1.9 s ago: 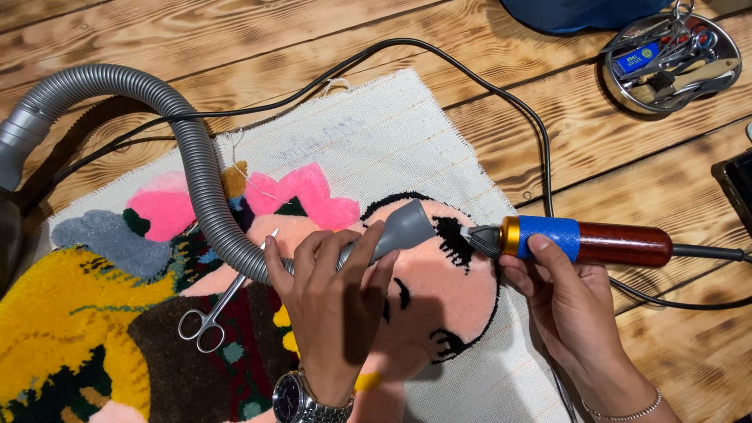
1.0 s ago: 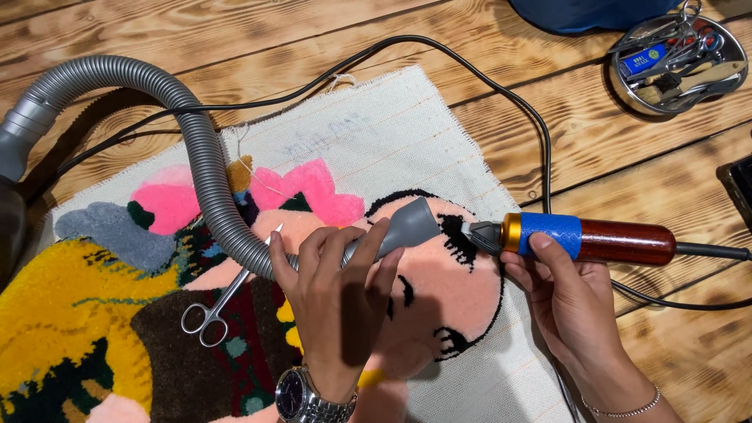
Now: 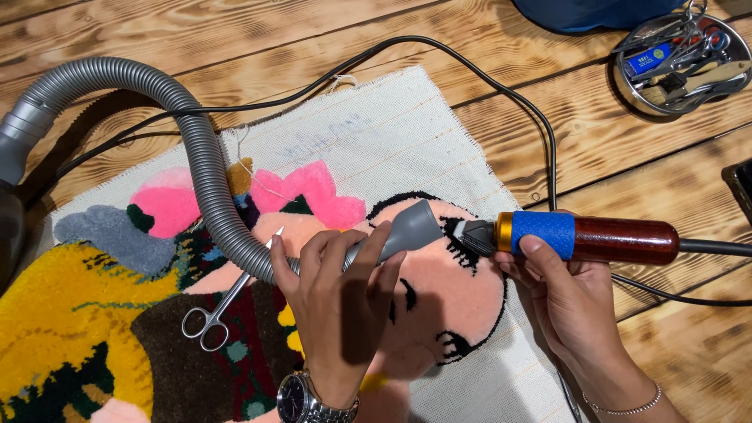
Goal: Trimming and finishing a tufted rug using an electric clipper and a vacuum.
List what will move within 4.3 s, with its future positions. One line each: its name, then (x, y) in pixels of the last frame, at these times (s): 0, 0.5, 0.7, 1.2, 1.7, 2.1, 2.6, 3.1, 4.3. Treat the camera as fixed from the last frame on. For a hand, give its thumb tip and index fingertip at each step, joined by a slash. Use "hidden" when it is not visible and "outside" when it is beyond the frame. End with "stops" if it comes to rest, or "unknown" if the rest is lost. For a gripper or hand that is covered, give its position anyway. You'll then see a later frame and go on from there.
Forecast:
red electric clipper with blue tape: (573, 237) (582, 236) (574, 232) (566, 220) (564, 217) (558, 214) (549, 211) (621, 218) (478, 114)
grey vacuum hose with nozzle: (214, 202) (214, 203) (214, 203) (211, 206) (212, 209) (212, 209) (211, 209) (221, 205) (219, 228)
left hand: (397, 259)/(383, 229) (399, 259)/(384, 228) (400, 259)/(383, 229) (394, 257)/(377, 225) (395, 256)/(376, 227) (394, 256)/(377, 226) (392, 254)/(373, 225) (408, 255)/(395, 228) (403, 294)/(384, 263)
right hand: (532, 240)/(532, 244) (537, 243)/(540, 223) (531, 239)/(536, 217) (525, 229)/(520, 218) (522, 229)/(526, 217) (517, 226)/(517, 212) (512, 223)/(506, 210) (584, 215)/(582, 203) (484, 118)/(460, 132)

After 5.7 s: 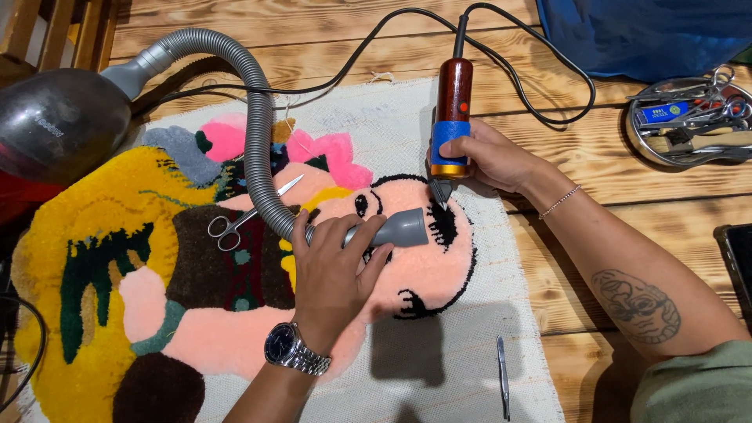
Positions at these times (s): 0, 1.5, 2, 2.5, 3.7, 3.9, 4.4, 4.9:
red electric clipper with blue tape: (451, 127) (507, 99) (481, 115) (469, 119) (468, 125) (487, 112) (570, 125) (578, 196)
grey vacuum hose with nozzle: (259, 147) (277, 133) (273, 144) (270, 146) (269, 147) (269, 147) (280, 134) (269, 131)
left hand: (389, 249)/(381, 218) (425, 217)/(417, 190) (399, 245)/(393, 217) (400, 245)/(393, 216) (400, 246)/(394, 218) (401, 247)/(395, 217) (418, 213)/(414, 185) (405, 210)/(404, 180)
right hand: (444, 151)/(434, 145) (499, 101)/(480, 114) (463, 130)/(464, 125) (452, 137)/(455, 130) (452, 144)/(453, 136) (468, 129)/(468, 122) (556, 150)/(548, 125) (530, 210)/(555, 163)

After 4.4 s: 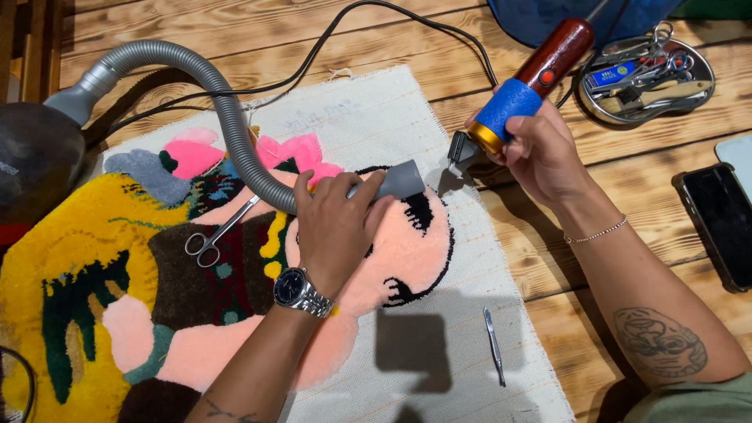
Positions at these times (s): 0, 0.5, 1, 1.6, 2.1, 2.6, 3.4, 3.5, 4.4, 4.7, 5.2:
red electric clipper with blue tape: (523, 94) (539, 162) (526, 188) (520, 209) (504, 225) (492, 256) (481, 249) (480, 247) (480, 248) (480, 243) (488, 229)
left hand: (390, 201)/(383, 174) (378, 199)/(372, 170) (374, 206)/(370, 179) (373, 203)/(365, 177) stops
right hand: (512, 121)/(503, 97) (496, 182)/(514, 133) (478, 209)/(497, 165) (475, 208)/(514, 183) (464, 230)/(491, 192) (451, 253)/(490, 219) (439, 244)/(483, 214) (440, 242)/(482, 212) (440, 241)/(483, 214) (442, 237)/(485, 209) (450, 230)/(490, 203)

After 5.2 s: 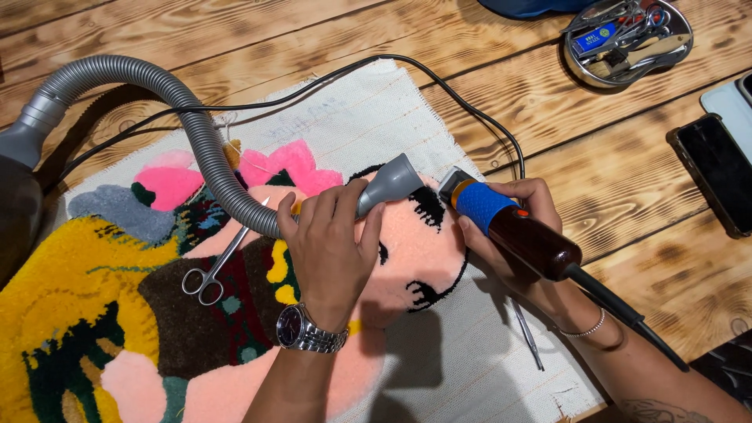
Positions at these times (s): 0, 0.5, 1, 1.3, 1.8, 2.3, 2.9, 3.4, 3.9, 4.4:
red electric clipper with blue tape: (503, 219) (507, 209) (530, 197) (561, 170) (573, 144) (550, 102) (538, 57) (493, 56) (486, 74) (489, 96)
grey vacuum hose with nozzle: (210, 161) (211, 161) (208, 160) (212, 161) (218, 163) (230, 177) (232, 186) (236, 182) (231, 175) (235, 172)
left hand: (380, 206)/(362, 183) (380, 207)/(361, 180) (381, 209)/(364, 187) (381, 209)/(364, 187) (384, 210)/(368, 184) (393, 214)/(378, 191) (399, 241)/(383, 214) stops
right hand: (463, 226)/(499, 191) (467, 215)/(497, 183) (490, 201)/(520, 170) (529, 174)/(536, 148) (529, 171)/(542, 161) (538, 100)/(515, 114) (523, 73)/(515, 70) (477, 68)/(473, 66) (472, 83)/(470, 87) (470, 120)/(469, 111)

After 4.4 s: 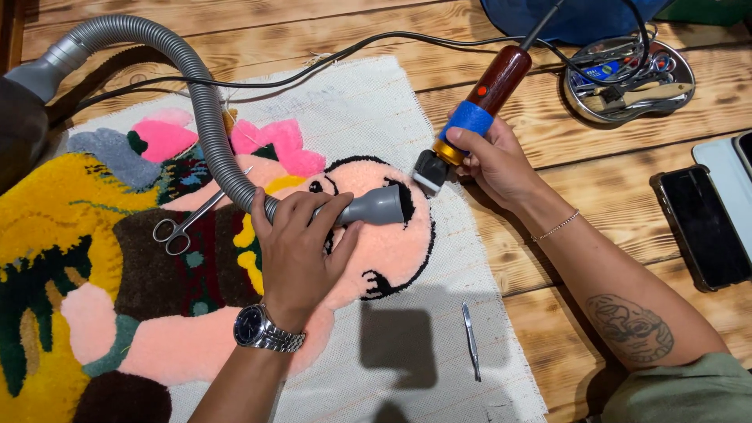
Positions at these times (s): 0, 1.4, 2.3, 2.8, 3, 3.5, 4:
red electric clipper with blue tape: (475, 114) (457, 114) (458, 123) (460, 125) (461, 126) (462, 134) (470, 129)
right hand: (452, 133)/(455, 125) (438, 134)/(445, 116) (439, 144)/(446, 125) (443, 143)/(449, 127) (442, 145)/(449, 129) (443, 155)/(449, 138) (450, 143)/(460, 132)

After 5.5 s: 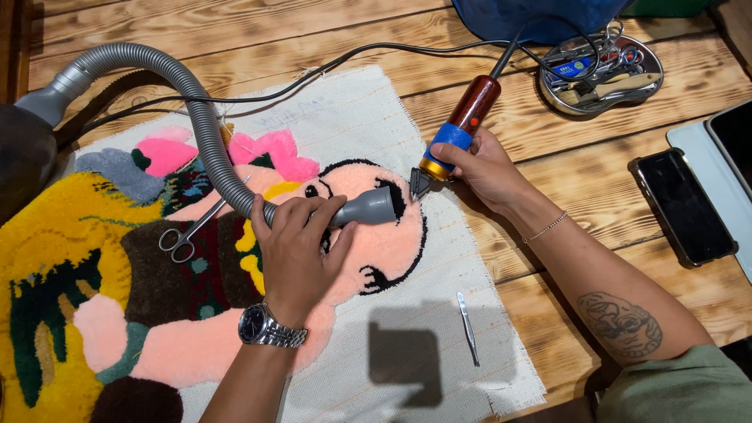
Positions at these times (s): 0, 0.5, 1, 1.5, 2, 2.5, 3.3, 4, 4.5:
right hand: (435, 148)/(444, 137) (436, 154)/(446, 139) (443, 147)/(453, 138) (445, 146)/(452, 137) (444, 144)/(451, 136) stops

